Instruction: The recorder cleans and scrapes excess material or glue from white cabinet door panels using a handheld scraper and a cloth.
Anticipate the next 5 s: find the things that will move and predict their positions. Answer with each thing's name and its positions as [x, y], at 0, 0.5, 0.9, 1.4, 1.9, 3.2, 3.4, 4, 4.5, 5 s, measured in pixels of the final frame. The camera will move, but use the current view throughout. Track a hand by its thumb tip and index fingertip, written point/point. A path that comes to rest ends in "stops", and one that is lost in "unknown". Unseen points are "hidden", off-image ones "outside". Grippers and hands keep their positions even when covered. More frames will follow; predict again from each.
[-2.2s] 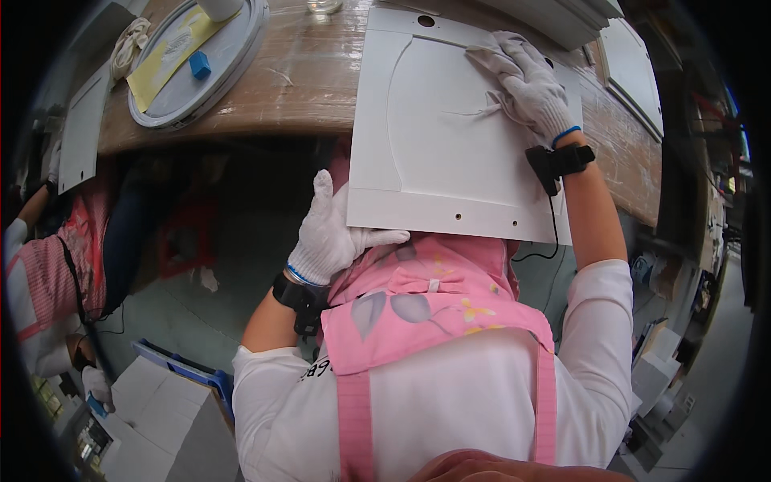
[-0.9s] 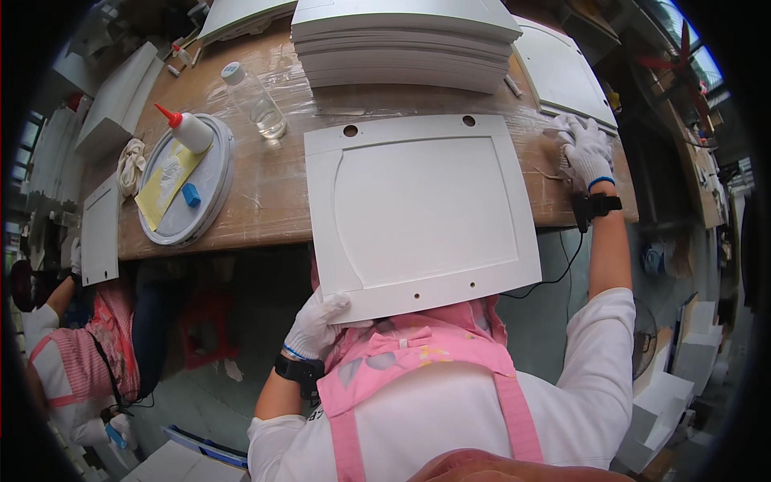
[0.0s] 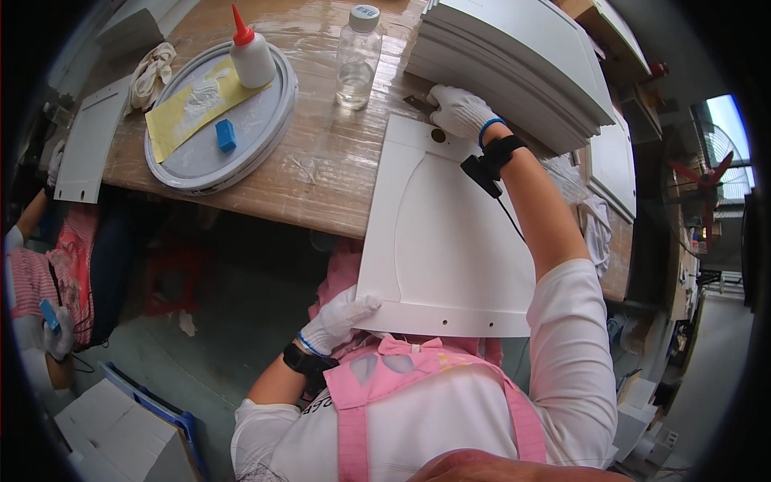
white cabinet door panel: [455, 225] [471, 223] [471, 223] [471, 223] [467, 216] [470, 218] [470, 218] [471, 220] stops
metal scraper blade: [419, 105] [442, 207] [376, 254] [440, 167] [435, 157] [427, 165] [426, 165] [416, 185] [392, 220] [335, 276]
left hand: [375, 300]/[388, 289] [352, 259]/[343, 240] [363, 268]/[360, 265] [356, 261]/[331, 229] [379, 267]/[373, 266] [376, 262]/[376, 264] [376, 262]/[376, 263] [375, 261]/[374, 261] [350, 260]/[331, 229] [326, 287]/[324, 278]
right hand: [438, 110]/[434, 102] [445, 207]/[437, 211] [429, 233]/[438, 206] [453, 178]/[447, 171] [447, 169]/[438, 147] [444, 180]/[433, 154] [443, 181]/[433, 156] [434, 196]/[422, 174] [412, 229]/[398, 206] [367, 284]/[345, 260]

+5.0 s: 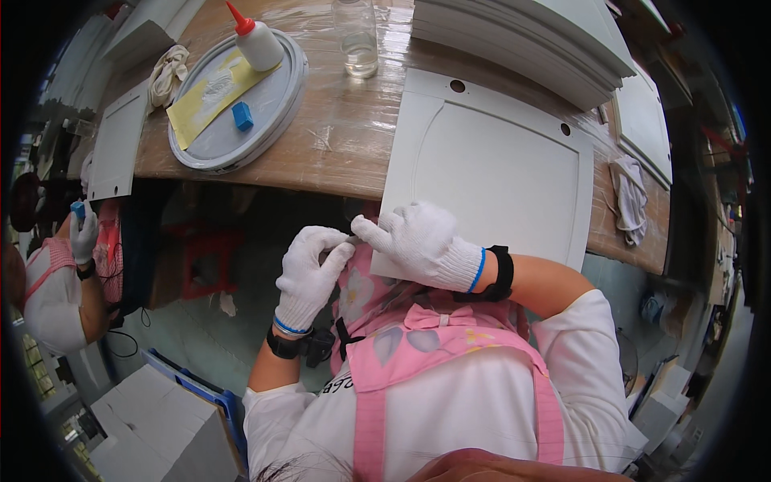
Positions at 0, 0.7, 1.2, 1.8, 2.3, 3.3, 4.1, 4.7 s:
metal scraper blade: [355, 239] [364, 224] [357, 235] [357, 233] [356, 233] [356, 235] [454, 153] [433, 136]
left hand: [346, 248]/[343, 240] [325, 233]/[309, 217] [349, 244]/[341, 237] [346, 248]/[343, 241] [344, 249]/[341, 245] [352, 245]/[348, 237] [374, 252]/[372, 249] [386, 248]/[391, 261]
right hand: [387, 244]/[363, 220] [386, 228]/[366, 209] [379, 234]/[353, 227] [380, 231]/[358, 224] [385, 231]/[357, 221] [381, 235]/[357, 229] [466, 164]/[458, 142] [453, 146]/[436, 128]

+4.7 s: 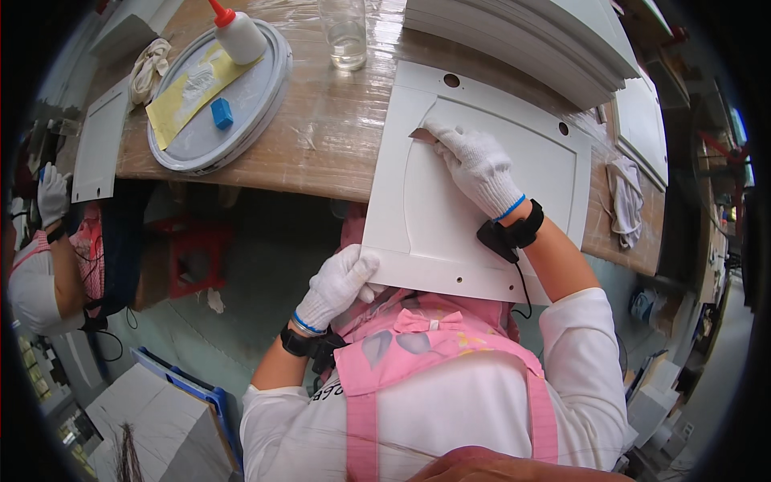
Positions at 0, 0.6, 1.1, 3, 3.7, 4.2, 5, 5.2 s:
white cabinet door panel: [484, 181] [484, 182] [482, 184] [481, 188] [484, 182] [498, 191] [518, 192] [518, 188]
metal scraper blade: [424, 135] [416, 155] [411, 197] [409, 250] [481, 248] [487, 279] [495, 257] [497, 250]
left hand: [373, 253]/[378, 265] [373, 254]/[379, 265] [373, 253]/[378, 265] [366, 250]/[367, 245] [311, 254]/[296, 225] [373, 242]/[378, 242] [391, 235]/[427, 249] [346, 229]/[396, 236]
right hand: [444, 145]/[427, 126] [440, 165]/[420, 143] [437, 197]/[409, 185] [429, 259]/[408, 241] [490, 261]/[488, 243] [493, 291]/[497, 284] [421, 299]/[415, 267] [485, 276]/[495, 247]

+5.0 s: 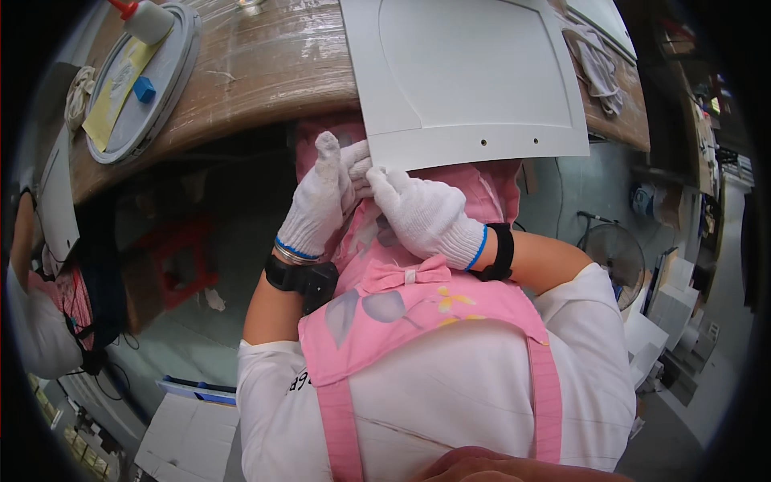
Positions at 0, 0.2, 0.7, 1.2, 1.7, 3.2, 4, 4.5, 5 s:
white cabinet door panel: [467, 63] [466, 59] [466, 59] [472, 69] [417, 67] stops
metal scraper blade: [462, 130] [461, 121] [400, 129] [590, 147] [564, 128] [513, 162] [560, 146] [554, 158] [552, 156]
left hand: [331, 133]/[383, 146] [281, 144]/[348, 146] [297, 140]/[339, 138] [374, 127]/[384, 123] [276, 151]/[279, 142] [267, 149]/[270, 144] stops
right hand: [396, 207]/[377, 171] [459, 156]/[458, 117] [422, 163]/[403, 128] [581, 158]/[587, 145] [577, 139]/[577, 129] [524, 178]/[520, 149] [555, 170]/[567, 144] [555, 182]/[563, 155] [555, 181]/[562, 152]

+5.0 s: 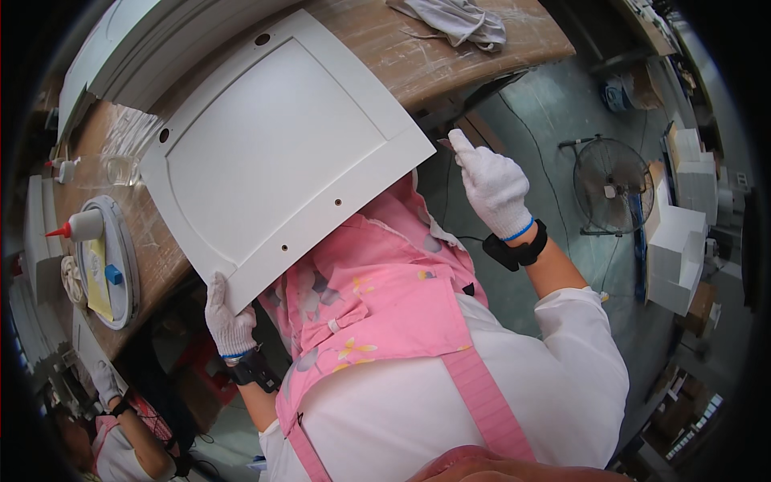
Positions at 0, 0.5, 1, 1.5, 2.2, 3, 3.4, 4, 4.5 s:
white cabinet door panel: [276, 151] [275, 148] [274, 149] [272, 147] [252, 161] [260, 150] [272, 157] [283, 168] [283, 174]
metal scraper blade: [446, 145] [447, 139] [393, 159] [324, 195] [356, 145] [432, 92] [426, 116] [360, 78] [334, 78]
left hand: [213, 275]/[217, 265] [214, 274]/[219, 263] [215, 275]/[218, 264] [217, 272]/[222, 263] [337, 268]/[318, 225] [225, 266]/[227, 253] [231, 278]/[239, 266] [244, 290]/[251, 274] [217, 254]/[230, 240]
right hand: [465, 166]/[452, 134] [444, 168]/[445, 131] [426, 173]/[413, 140] [354, 195]/[343, 207] [375, 153]/[363, 161] [436, 108]/[426, 106] [437, 117]/[433, 121] [374, 90]/[377, 80] [361, 90]/[341, 70]

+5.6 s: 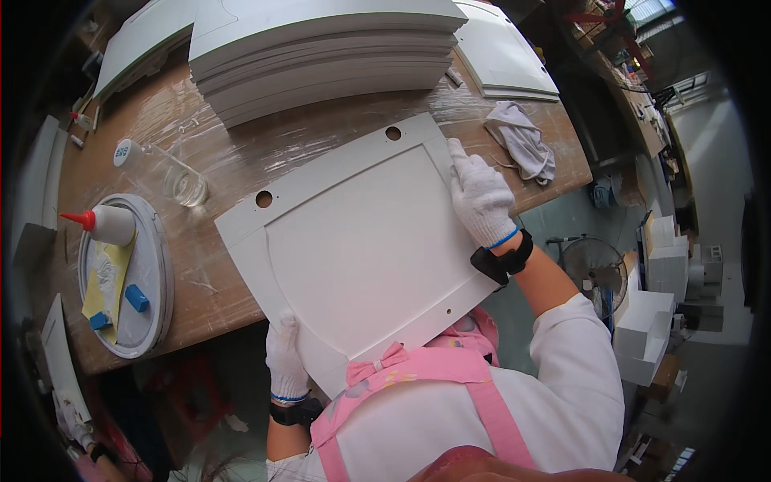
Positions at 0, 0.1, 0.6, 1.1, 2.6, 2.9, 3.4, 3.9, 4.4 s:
white cabinet door panel: [361, 247] [362, 245] [365, 245] [347, 253] [339, 267] [338, 266] [338, 264] [342, 248] [357, 241]
metal scraper blade: hidden hidden [451, 152] [419, 167] [442, 211] [425, 185] [437, 214] [469, 277] [487, 220]
left hand: [283, 312]/[287, 294] [284, 313]/[287, 295] [275, 314]/[282, 300] [254, 325]/[261, 316] [251, 336]/[252, 328] [247, 333]/[249, 325] [239, 338]/[241, 328] [245, 317]/[251, 307] [277, 327]/[286, 318]
right hand: [455, 173]/[449, 146] [464, 172]/[466, 145] [467, 160]/[468, 153] [450, 157]/[428, 149] [471, 203]/[443, 198] [461, 189]/[437, 180] [471, 219]/[451, 210] [497, 264]/[476, 264] [501, 225]/[489, 215]

